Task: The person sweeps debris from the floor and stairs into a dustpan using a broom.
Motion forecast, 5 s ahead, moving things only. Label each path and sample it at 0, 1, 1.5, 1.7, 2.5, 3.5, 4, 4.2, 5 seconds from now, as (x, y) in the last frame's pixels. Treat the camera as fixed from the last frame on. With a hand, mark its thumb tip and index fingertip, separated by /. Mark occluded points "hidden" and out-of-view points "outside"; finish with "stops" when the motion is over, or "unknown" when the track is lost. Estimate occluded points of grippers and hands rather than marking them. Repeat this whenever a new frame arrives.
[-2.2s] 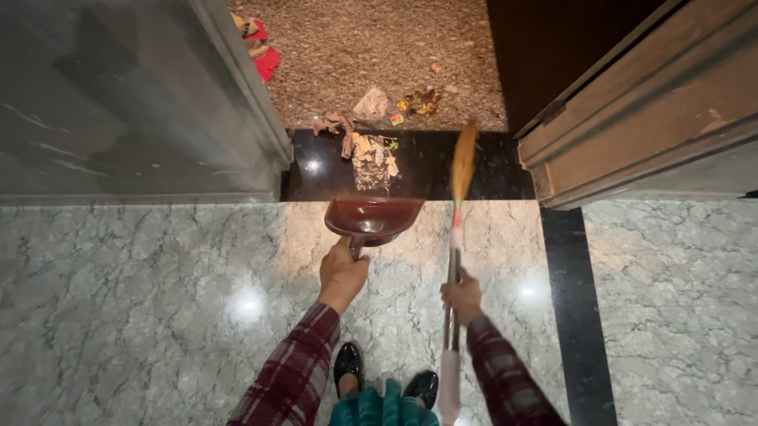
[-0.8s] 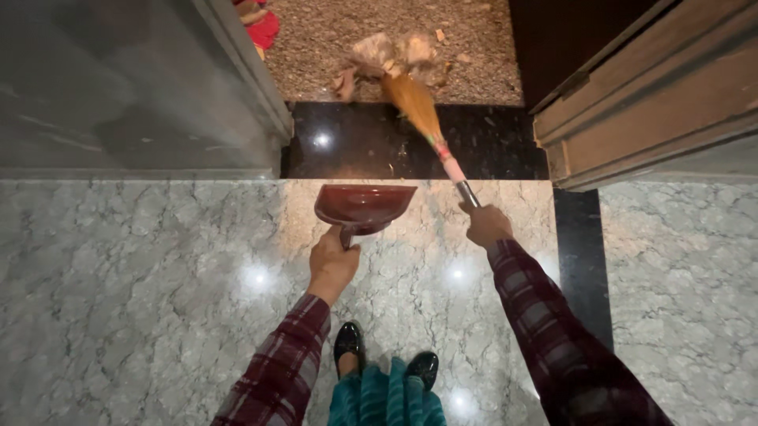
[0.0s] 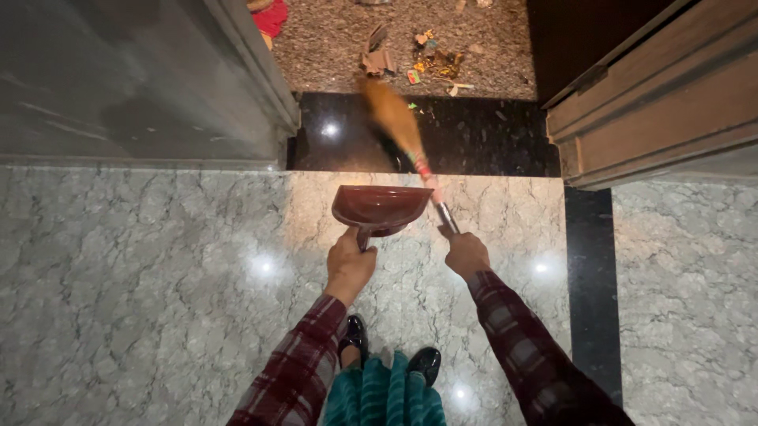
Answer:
maroon plastic dustpan: (379, 208) (391, 224) (407, 226) (405, 224) (399, 219) (429, 220) (411, 245) (395, 255) (366, 310)
grass broom with pink and metal handle: (434, 189) (408, 250) (413, 240) (440, 228) (486, 193) (476, 242) (500, 224) (451, 240) (442, 275)
left hand: (374, 247)/(364, 229) (389, 264)/(380, 250) (402, 266)/(392, 251) (401, 263)/(391, 246) (396, 256)/(386, 241) (420, 260)/(409, 246) (406, 285)/(395, 268) (392, 296)/(380, 281) (364, 351)/(354, 332)
right hand: (456, 253)/(440, 229) (477, 294)/(443, 281) (457, 287)/(443, 276) (482, 293)/(459, 270) (526, 253)/(504, 234) (545, 290)/(511, 274) (542, 288)/(517, 264) (506, 300)/(477, 277) (485, 343)/(462, 316)

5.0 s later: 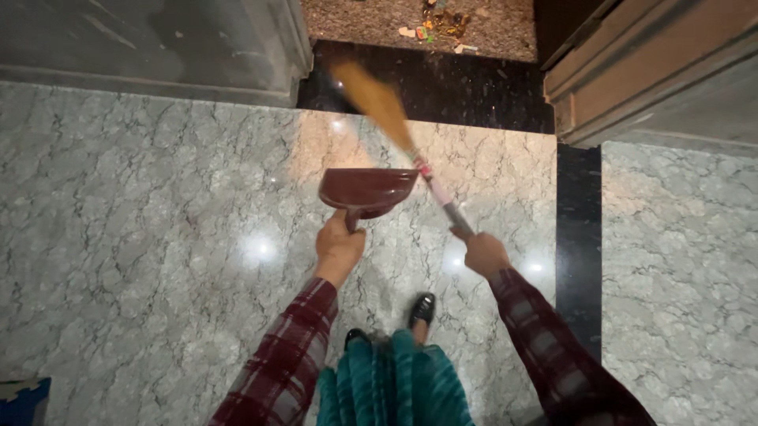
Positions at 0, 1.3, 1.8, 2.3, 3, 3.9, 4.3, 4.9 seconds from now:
maroon plastic dustpan: (366, 192) (427, 168) (447, 145) (441, 135) (437, 112) (445, 70) (443, 69) (436, 62)
grass broom with pink and metal handle: (437, 189) (561, 202) (470, 198) (494, 135) (492, 135) (508, 105) (507, 150) (525, 96)
left hand: (362, 228)/(353, 213) (425, 202)/(416, 192) (443, 182)/(431, 171) (437, 171)/(425, 161) (429, 147)/(421, 130) (436, 106)/(426, 93) (434, 104)/(424, 90) (430, 98)/(420, 86)
right hand: (473, 252)/(453, 229) (612, 237)/(587, 228) (529, 232)/(503, 224) (522, 192)/(503, 172) (517, 191)/(500, 172) (527, 168)/(526, 129) (494, 181)/(499, 174) (509, 145)/(513, 136)

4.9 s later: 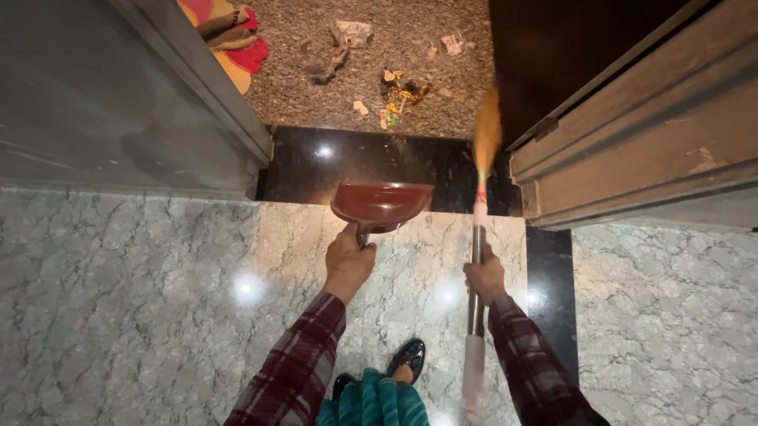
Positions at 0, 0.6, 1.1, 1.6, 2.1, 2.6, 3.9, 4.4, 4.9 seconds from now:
maroon plastic dustpan: (379, 205) (367, 206) (373, 206) (378, 192) (383, 189) (370, 154) (345, 90) (367, 73) (388, 52)
grass broom with pink and metal handle: (480, 214) (435, 187) (416, 245) (430, 203) (474, 175) (411, 187) (421, 80) (458, 114) (414, 106)
crumpled whitish wrapper: (353, 33) (353, 33) (353, 33) (353, 33) (353, 33) (353, 33) outside outside outside
left hand: (373, 245)/(363, 228) (362, 244)/(352, 230) (369, 243)/(359, 228) (377, 233)/(367, 218) (380, 228)/(370, 216) (366, 190)/(356, 173) (348, 122)/(334, 117) (369, 104)/(355, 95) (387, 85)/(374, 78)
right hand: (466, 266)/(471, 253) (433, 240)/(435, 219) (415, 287)/(417, 275) (473, 261)/(448, 236) (502, 222)/(487, 208) (458, 219)/(436, 210) (446, 141)/(433, 119) (489, 149)/(470, 139) (462, 148)/(439, 134)

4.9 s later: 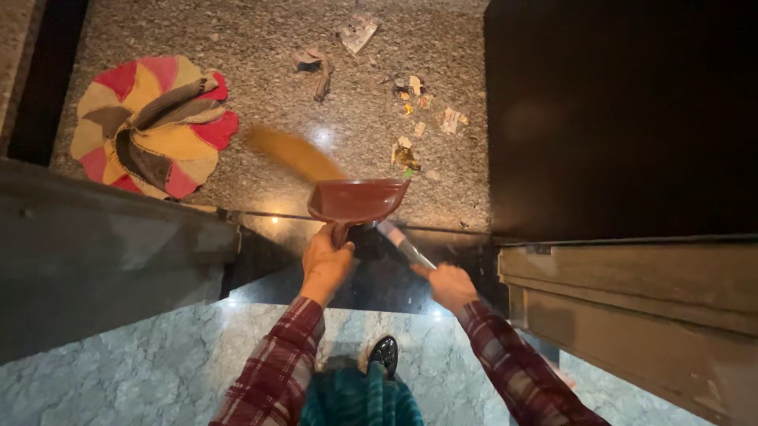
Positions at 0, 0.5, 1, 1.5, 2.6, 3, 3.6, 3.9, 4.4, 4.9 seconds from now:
maroon plastic dustpan: (355, 201) (363, 194) (362, 195) (346, 193) (316, 196) (310, 178) (320, 144) (345, 124) (346, 117) (340, 122)
grass broom with pink and metal handle: (390, 232) (440, 213) (428, 266) (428, 236) (369, 252) (426, 187) (400, 168) (467, 139) (417, 113) (415, 166)
clear plastic wrapper with label: (451, 120) (451, 120) (451, 120) (428, 75) (458, 38) (468, 26) stops
left hand: (351, 244)/(339, 228) (349, 234)/(341, 214) (341, 235)/(339, 220) (323, 228)/(321, 213) (297, 232)/(291, 220) (295, 218)/(289, 203) (311, 183)/(304, 169) (338, 161)/(327, 148) (345, 154)/(332, 142) (340, 162)/(325, 149)
right hand: (440, 288)/(416, 266) (464, 288)/(457, 246) (399, 297)/(411, 289) (396, 287)/(414, 269) (350, 288)/(356, 283) (401, 245)/(417, 225) (391, 209)/(394, 197) (456, 193)/(467, 171) (423, 160)/(423, 151) (417, 207)/(416, 195)

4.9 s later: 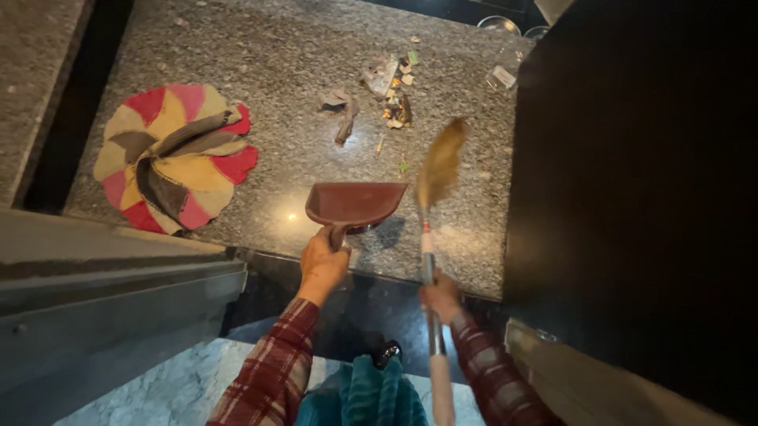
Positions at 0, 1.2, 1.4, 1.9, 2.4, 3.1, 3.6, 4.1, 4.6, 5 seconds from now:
maroon plastic dustpan: (353, 205) (319, 232) (334, 246) (339, 301) (368, 318) (393, 334) (391, 333) (363, 314) (314, 280) (321, 251)
grass broom with pink and metal handle: (426, 243) (448, 227) (437, 254) (491, 305) (505, 352) (541, 328) (476, 342) (457, 276) (430, 279) (382, 251)
left hand: (348, 248)/(335, 230) (317, 274)/(307, 259) (327, 289)/(316, 277) (332, 346)/(322, 324) (358, 367)/(344, 340) (386, 381)/(370, 356) (384, 381)/(370, 358) (358, 361)/(346, 340) (312, 328)/(298, 306) (320, 301)/(305, 280)
right hand: (424, 287)/(425, 273) (503, 275)/(476, 259) (508, 307)/(473, 291) (548, 347)/(548, 343) (548, 386)/(549, 381) (582, 361)/(588, 358) (528, 386)/(519, 374) (499, 356)/(483, 330) (459, 325)/(451, 315) (422, 311)/(405, 289)

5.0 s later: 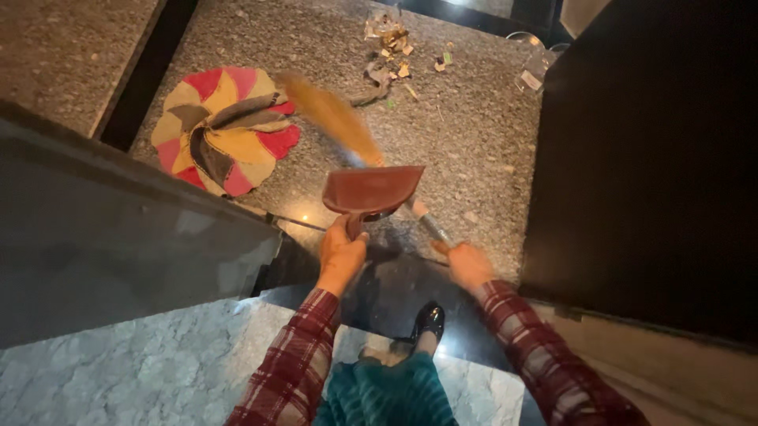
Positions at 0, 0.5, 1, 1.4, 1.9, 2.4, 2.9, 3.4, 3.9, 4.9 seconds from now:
maroon plastic dustpan: (370, 191) (384, 172) (395, 149) (380, 133) (353, 101) (325, 91) (310, 83) (317, 52) (275, 41) (235, 59)
grass broom with pink and metal handle: (417, 207) (477, 171) (436, 183) (477, 125) (408, 136) (418, 76) (413, 102) (398, 34) (344, 24) (324, 54)
brown rag scrap: (377, 84) (377, 84) (377, 84) (380, 43) hidden hidden hidden hidden hidden hidden
crumpled gold foil wrapper: (394, 39) (394, 39) (394, 39) (406, 29) outside outside hidden hidden hidden hidden
left hand: (366, 234)/(352, 217) (385, 209)/(369, 197) (395, 186)/(380, 174) (380, 170)/(365, 158) (352, 137)/(339, 127) (327, 125)/(315, 117) (311, 118)/(302, 110) (320, 85)/(311, 81) (284, 69)/(271, 67) (252, 86)/(237, 83)
right hand: (451, 263)/(436, 244) (503, 216)/(488, 205) (484, 216)/(465, 210) (499, 173)/(486, 159) (450, 174)/(433, 167) (437, 132)/(425, 115) (441, 137)/(426, 128) (421, 86)/(411, 68) (369, 69)/(358, 53) (338, 98)/(332, 85)

